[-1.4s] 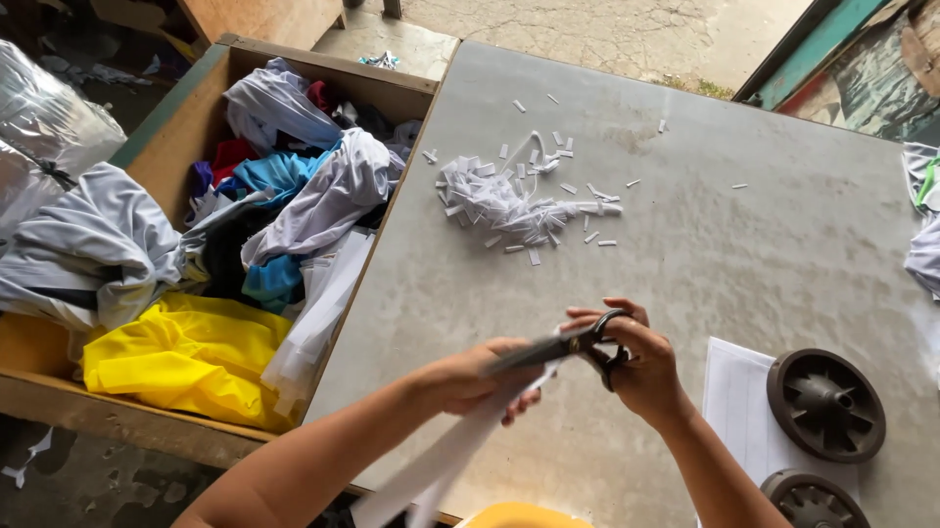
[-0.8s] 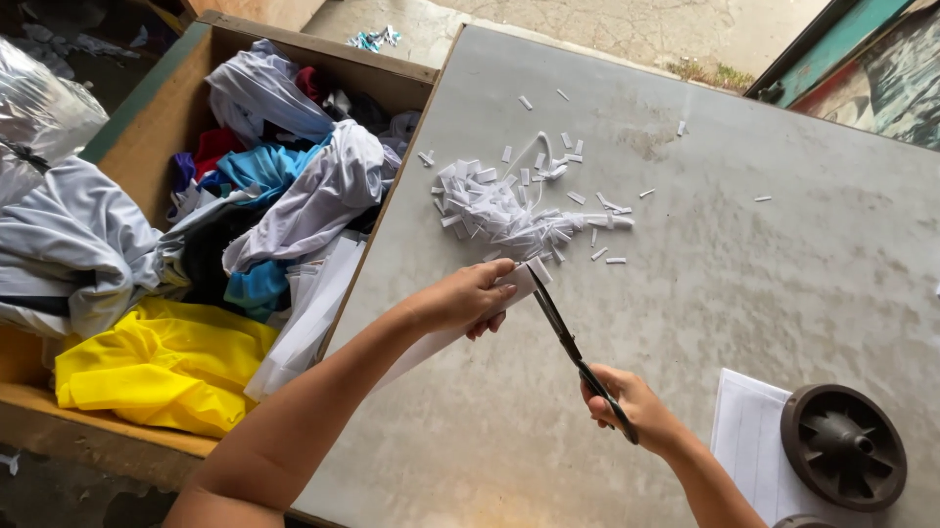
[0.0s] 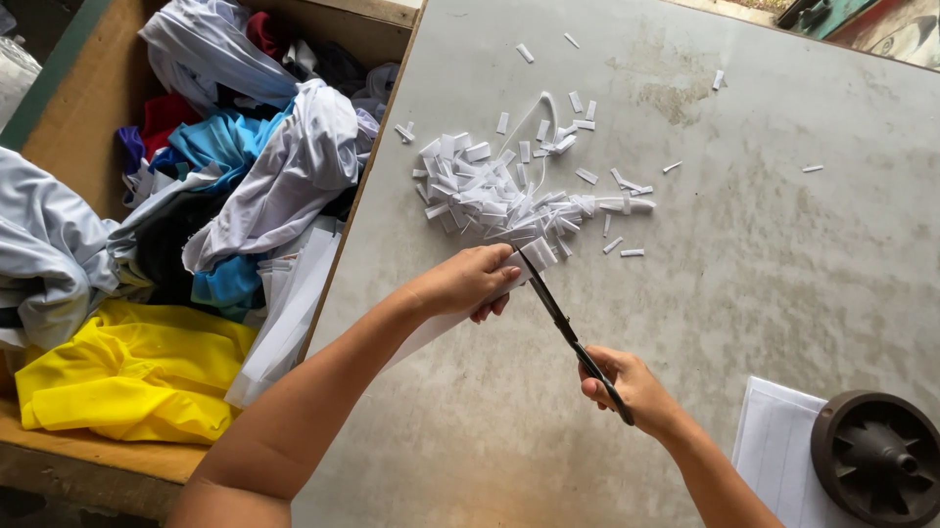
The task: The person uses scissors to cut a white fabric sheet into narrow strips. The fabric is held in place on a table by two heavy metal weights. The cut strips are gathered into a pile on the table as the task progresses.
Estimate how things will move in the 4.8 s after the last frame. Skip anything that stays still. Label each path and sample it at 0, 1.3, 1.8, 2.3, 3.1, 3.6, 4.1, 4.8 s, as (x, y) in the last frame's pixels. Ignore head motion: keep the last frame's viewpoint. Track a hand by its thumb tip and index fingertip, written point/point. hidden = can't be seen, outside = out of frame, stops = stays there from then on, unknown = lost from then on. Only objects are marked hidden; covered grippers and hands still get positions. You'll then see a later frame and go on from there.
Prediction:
black scissors: (566, 327) (559, 328) (595, 394) (629, 416) outside outside outside outside
white fabric strip: (445, 320) (387, 268) (265, 282) (307, 304) hidden hidden hidden hidden
left hand: (518, 269)/(500, 283) (414, 319)/(423, 308) (264, 338)/(266, 322) (287, 364)/(298, 327) (572, 451)/(581, 433) outside outside outside
right hand: (578, 379)/(599, 388) (545, 384)/(546, 387) (589, 434)/(587, 445) (615, 450)/(614, 463) outside outside outside outside

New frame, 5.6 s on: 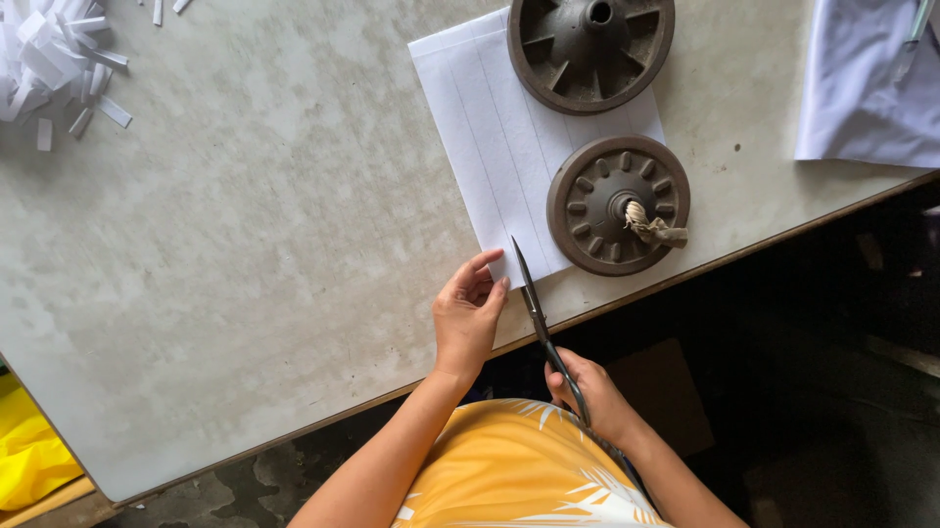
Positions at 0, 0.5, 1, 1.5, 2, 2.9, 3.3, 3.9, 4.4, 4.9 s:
black scissors: (539, 323) (539, 324) (539, 322) (535, 309) (533, 303) (535, 298) (535, 294) (524, 267) (519, 254) (509, 222)
left hand: (505, 281)/(501, 255) (504, 282)/(498, 256) (505, 282)/(498, 256) (505, 283)/(499, 258) (493, 252)/(489, 232) (494, 254)/(491, 233) (482, 224)/(476, 205) (475, 220)/(475, 199) (457, 168)/(454, 149) (457, 165)/(454, 146)
right hand: (548, 371)/(554, 386) (547, 372)/(554, 390) (544, 372)/(554, 388) (536, 353)/(549, 373) (533, 346)/(551, 370) (521, 320)/(547, 349) (521, 317)/(549, 345) (510, 289)/(532, 318) (503, 277)/(530, 309) (495, 244)/(525, 273)

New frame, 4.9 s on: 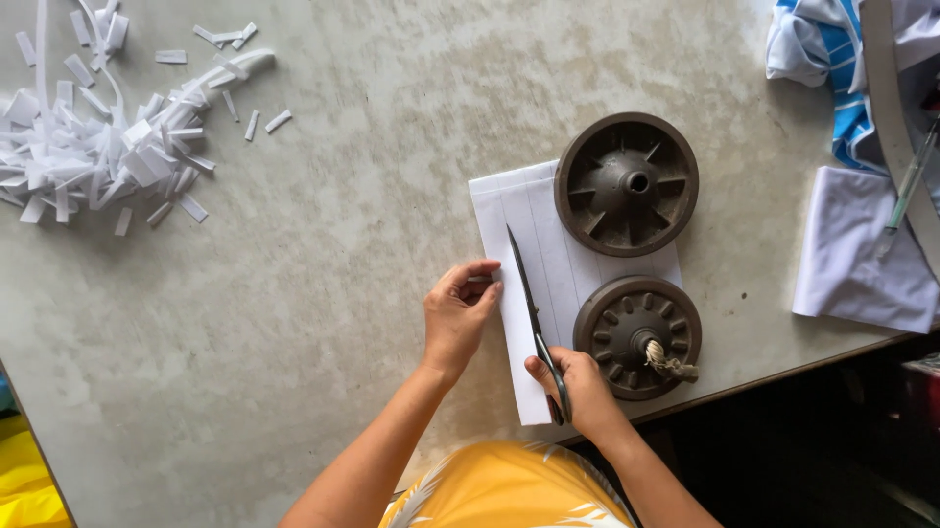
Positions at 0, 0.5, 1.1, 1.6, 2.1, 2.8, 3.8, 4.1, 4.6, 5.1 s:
black scissors: (539, 337) (538, 332) (536, 299) (547, 284) (342, 336) (225, 378) (204, 253) (103, 190) (142, 266) (216, 447)
white fabric strip: (514, 315) (513, 317) (525, 334) (495, 331) (375, 511) (18, 450) (108, 328) (91, 391) outside outside
left hand: (499, 285)/(499, 268) (491, 243)/(490, 225) (500, 257)/(502, 238) (480, 271)/(485, 246) (342, 461)/(342, 397) (18, 382)/(44, 400) (107, 266)/(121, 229) (40, 394)/outside outside outside
right hand: (525, 359)/(549, 386) (525, 355)/(556, 383) (520, 318)/(555, 343) (529, 319)/(544, 335) (361, 424)/(369, 405) (252, 450)/(309, 410) (213, 305)/(244, 303) (127, 265)/(154, 241) (181, 338)/(226, 334) outside/(319, 465)

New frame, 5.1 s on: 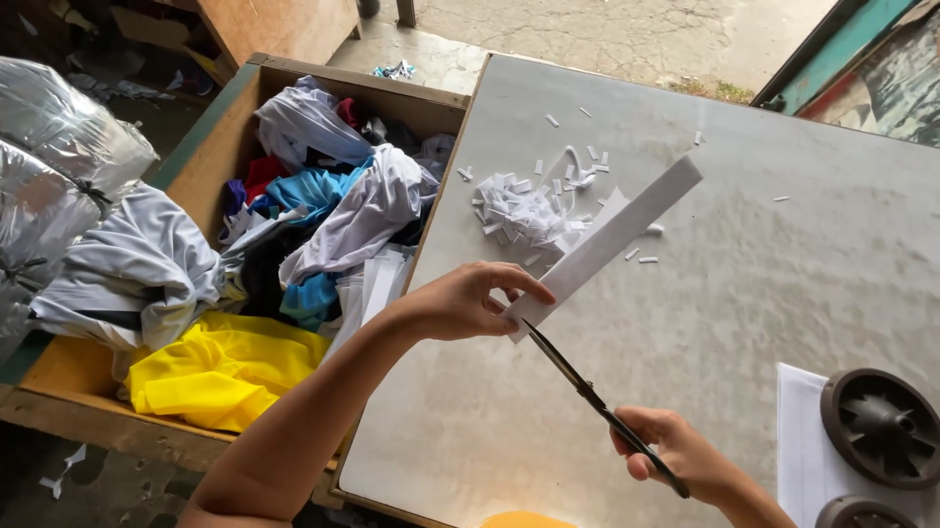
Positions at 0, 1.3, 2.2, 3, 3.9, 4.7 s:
black scissors: (590, 396) (572, 410) (656, 472) (848, 509) (854, 368) outside
white fabric strip: (605, 246) (584, 132) (367, 314) hidden hidden hidden
round metal weight with rope: (867, 516) (867, 516) (867, 516) outside outside outside
round metal weight with spokes: (883, 428) (883, 428) (883, 428) (883, 428) (869, 412) (908, 410)
left hand: (514, 325)/(553, 303) (535, 237)/(542, 205) (352, 327)/(359, 320) outside/(773, 468) outside/(787, 451) (750, 487)/(764, 475)
right hand: (627, 460)/(635, 458) (582, 449)/(617, 455) (655, 515)/outside outside (863, 409)/(883, 409) outside

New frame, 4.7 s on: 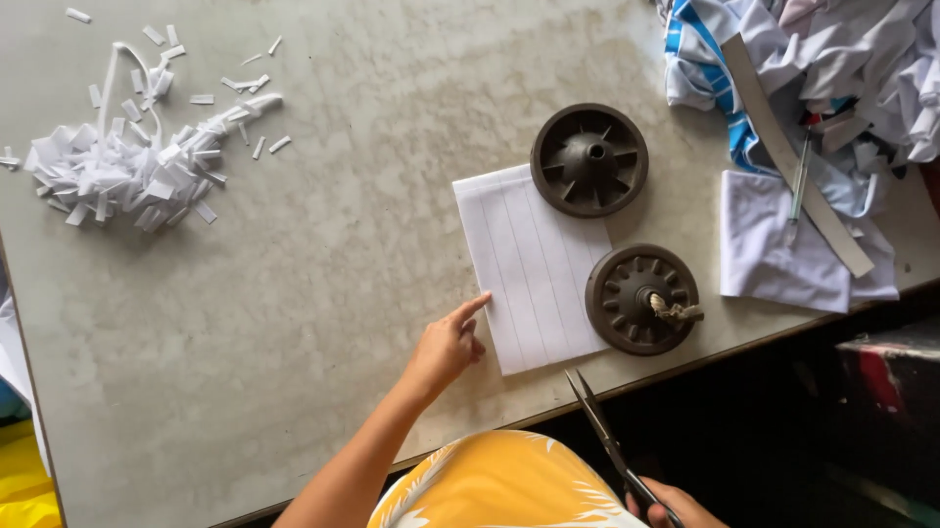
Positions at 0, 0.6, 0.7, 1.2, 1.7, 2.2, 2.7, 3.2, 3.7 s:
black scissors: (613, 447) (545, 408) (543, 407) (540, 406) (539, 402) (538, 403) (536, 394) (535, 390) (534, 381)
left hand: (464, 324)/(487, 298) (516, 355)/(490, 292) (515, 355)/(491, 295) (512, 356)/(492, 304) (511, 357)/(500, 321) (510, 357)/(499, 321) (511, 358)/(499, 321) (505, 343)/(496, 310) (501, 337)/(496, 305)
right hand: (648, 499)/(634, 512) (566, 458)/(552, 462) (563, 459)/(547, 463) (555, 457)/(550, 471) (544, 454)/(552, 469) (542, 458)/(550, 474) (537, 444)/(547, 463) (535, 430)/(546, 453) (529, 413)/(546, 438)

